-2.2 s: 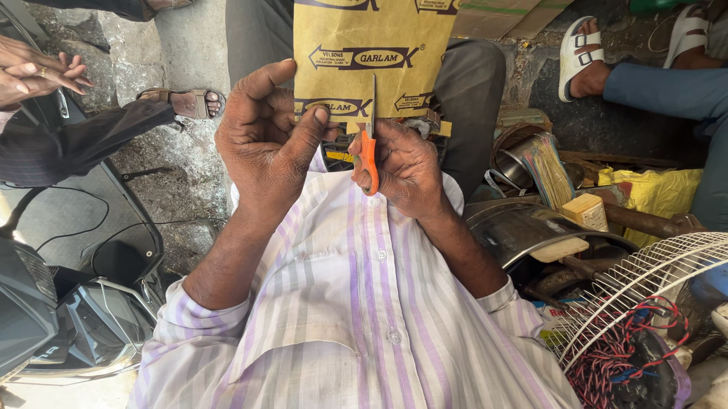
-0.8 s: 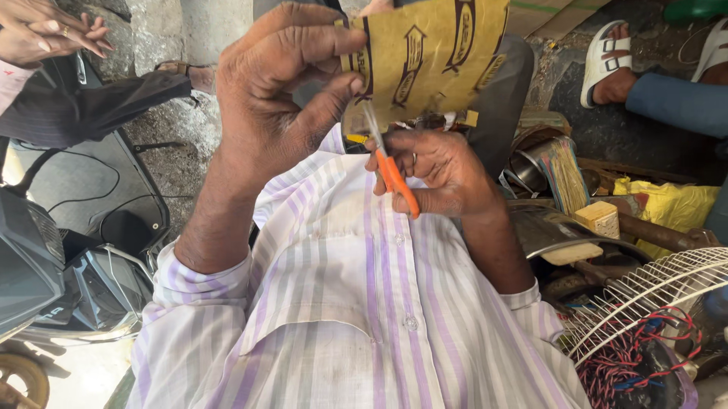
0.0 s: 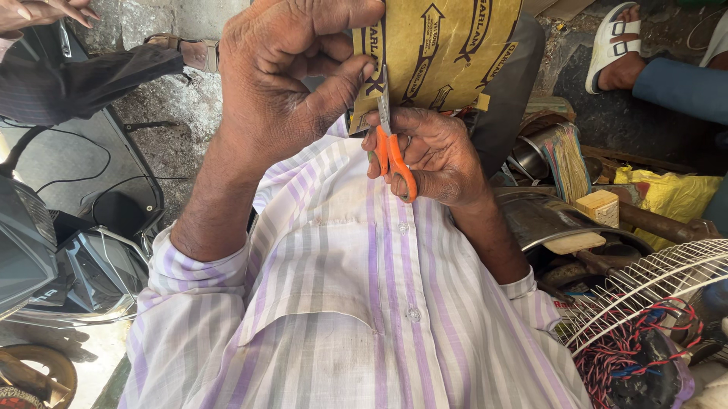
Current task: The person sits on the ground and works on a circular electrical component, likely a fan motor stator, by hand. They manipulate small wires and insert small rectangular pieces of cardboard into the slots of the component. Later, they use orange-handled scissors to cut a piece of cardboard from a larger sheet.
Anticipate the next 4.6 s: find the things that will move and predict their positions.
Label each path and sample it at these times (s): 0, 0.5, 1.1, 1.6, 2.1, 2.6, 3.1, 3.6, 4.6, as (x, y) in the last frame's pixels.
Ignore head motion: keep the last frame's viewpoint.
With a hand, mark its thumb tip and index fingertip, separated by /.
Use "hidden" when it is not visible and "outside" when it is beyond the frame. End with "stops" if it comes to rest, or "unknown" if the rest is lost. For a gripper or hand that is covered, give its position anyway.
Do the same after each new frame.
orange-handled scissors: (387, 136) (392, 132) (391, 136) (392, 142) (395, 142) (385, 148) (394, 146) (404, 136) (399, 139)
large yellow printed cardboard sheet: (435, 51) (461, 59) (469, 62) (472, 70) (473, 76) (467, 86) (433, 46) (430, 56) (437, 53)
small yellow cardboard strip: hidden hidden hidden hidden hidden (371, 95) (328, 34) (350, 28) (346, 37)
left hand: (363, 58)/(364, 18) (383, 84)/(396, 46) (388, 75)/(382, 39) (393, 82)/(388, 61) (400, 92)/(395, 65) (423, 103)/(416, 93) (382, 43)/(367, 49) (393, 40)/(370, 59) (397, 58)/(384, 59)
right hand: (394, 183)/(384, 118) (395, 185)/(403, 108) (391, 183)/(394, 110) (387, 182)/(386, 119) (388, 177)/(390, 116) (380, 171)/(382, 134) (411, 192)/(387, 137) (435, 182)/(394, 125) (406, 184)/(388, 125)

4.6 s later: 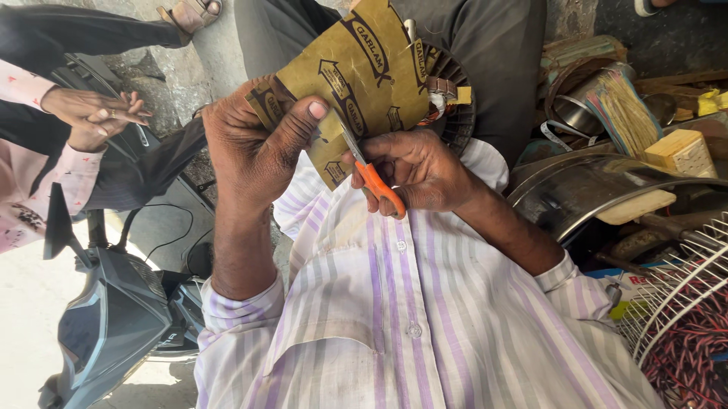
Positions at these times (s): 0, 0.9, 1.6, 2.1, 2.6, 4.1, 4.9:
orange-handled scissors: (364, 167) (365, 161) (375, 175) (375, 179) (332, 179) (410, 171) (425, 162)
large yellow printed cardboard sheet: (358, 85) (372, 93) (368, 114) (379, 117) (375, 121) (408, 140) outside
small yellow cardboard strip: (266, 106) (278, 116) (293, 142) (301, 149) (276, 127) (320, 130) (421, 119)
small yellow cardboard strip: hidden hidden hidden hidden hidden (350, 155) (433, 125)
left hand: (318, 107)/(313, 108) (315, 109)/(309, 86) (326, 137)/(322, 107) (338, 150)/(328, 122) (343, 135)/(320, 135) (370, 140)/(361, 129) (455, 139)/(458, 125)
right hand: (383, 208)/(350, 157) (374, 207)/(356, 150) (369, 209)/(358, 155) (367, 210)/(354, 174) (352, 195)/(342, 155) (422, 191)/(434, 173) outside

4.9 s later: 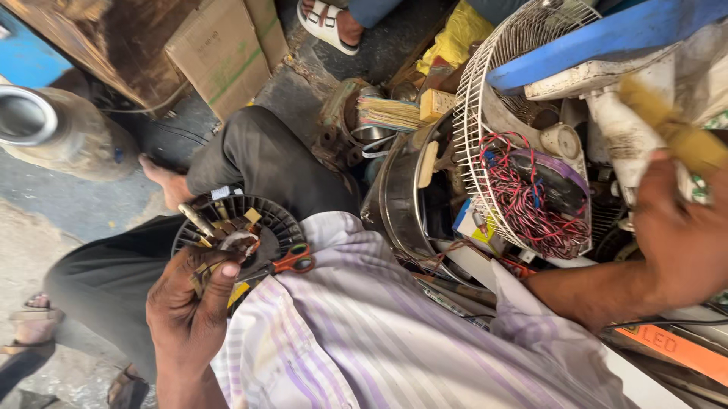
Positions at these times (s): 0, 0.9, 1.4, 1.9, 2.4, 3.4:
small yellow cardboard strip: (202, 276) (215, 294) (221, 303) (236, 297) (242, 291) (236, 283)
small yellow cardboard strip: (216, 270) (271, 268) (238, 261) (227, 253) (231, 253) (222, 247)
left hand: (239, 264)/(236, 253) (255, 293)/(241, 288) (228, 276)/(208, 274) (244, 267)/(216, 258) (243, 265)/(208, 254) (233, 258)/(200, 249)
right hand: (633, 168)/(650, 162) (279, 265)/(272, 253) (259, 256)/(256, 246) (247, 254)/(238, 243) (243, 260)/(225, 230) (230, 254)/(216, 232)

